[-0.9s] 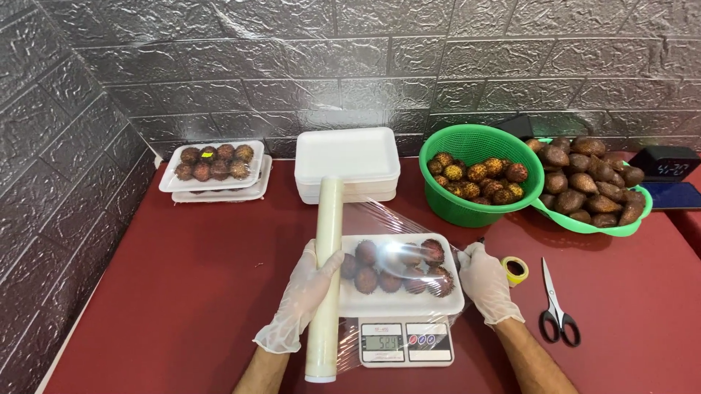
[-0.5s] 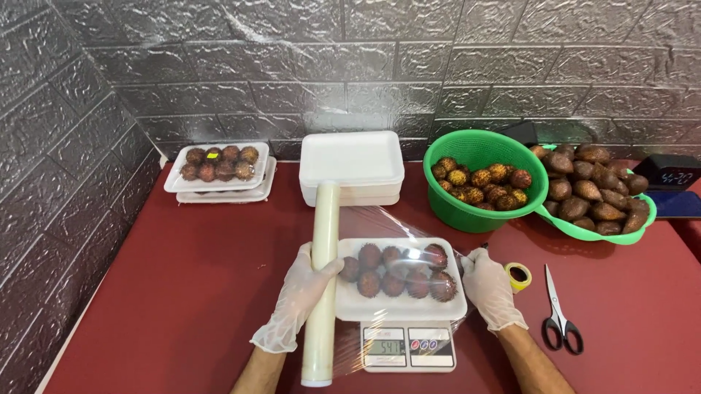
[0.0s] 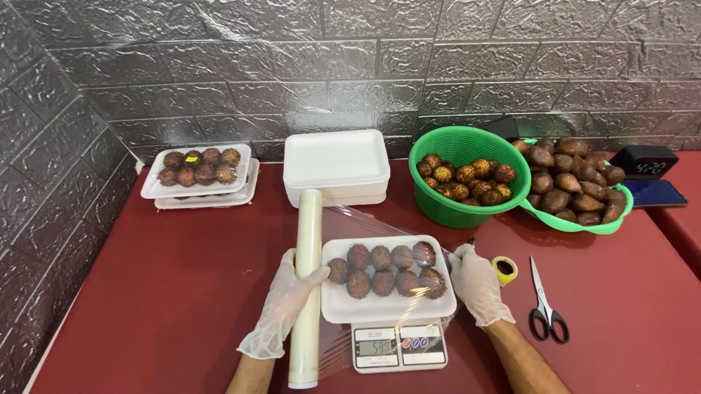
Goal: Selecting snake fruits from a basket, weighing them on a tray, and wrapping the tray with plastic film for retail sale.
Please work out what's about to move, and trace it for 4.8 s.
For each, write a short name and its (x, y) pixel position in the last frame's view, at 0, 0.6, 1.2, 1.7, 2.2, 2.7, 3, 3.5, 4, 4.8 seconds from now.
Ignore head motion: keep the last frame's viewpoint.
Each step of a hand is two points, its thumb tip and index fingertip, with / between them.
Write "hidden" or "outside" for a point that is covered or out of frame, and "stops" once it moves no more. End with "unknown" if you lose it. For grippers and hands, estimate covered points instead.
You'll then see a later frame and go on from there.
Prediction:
roll of clear plastic film: (308, 285) (308, 291) (308, 294) (309, 295) (309, 294) (309, 294) (309, 296) stops
left hand: (326, 267)/(294, 248) (319, 264)/(312, 254) (319, 266)/(318, 262) (318, 266)/(318, 264) (319, 266)/(318, 262) (320, 267)/(319, 264) (319, 268)/(318, 264) (319, 268)/(317, 262) (324, 271)/(319, 266) (325, 274)/(324, 262)
right hand: (454, 255)/(456, 264) (454, 256)/(457, 264) (446, 262)/(441, 263) (455, 263)/(429, 259) (450, 254)/(442, 261) (440, 260)/(428, 264) (433, 266)/(426, 268) (437, 265)/(422, 260) (437, 264)/(420, 253) (444, 256)/(429, 257)

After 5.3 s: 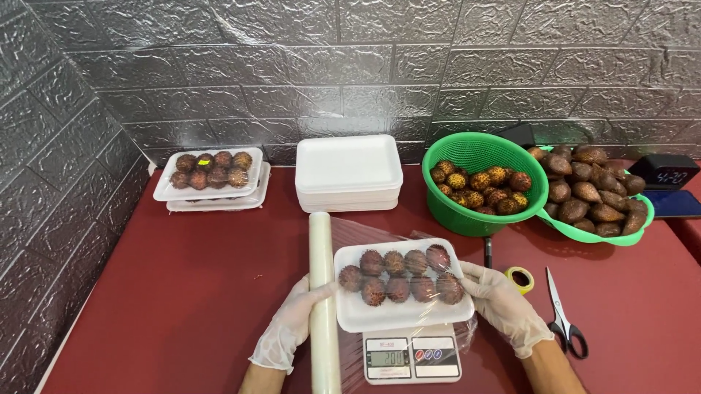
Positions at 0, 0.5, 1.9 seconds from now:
roll of clear plastic film: (323, 306) (316, 309) (308, 301)
left hand: (335, 283)/(336, 274) (326, 273)/(326, 276) (317, 265)/(307, 261)

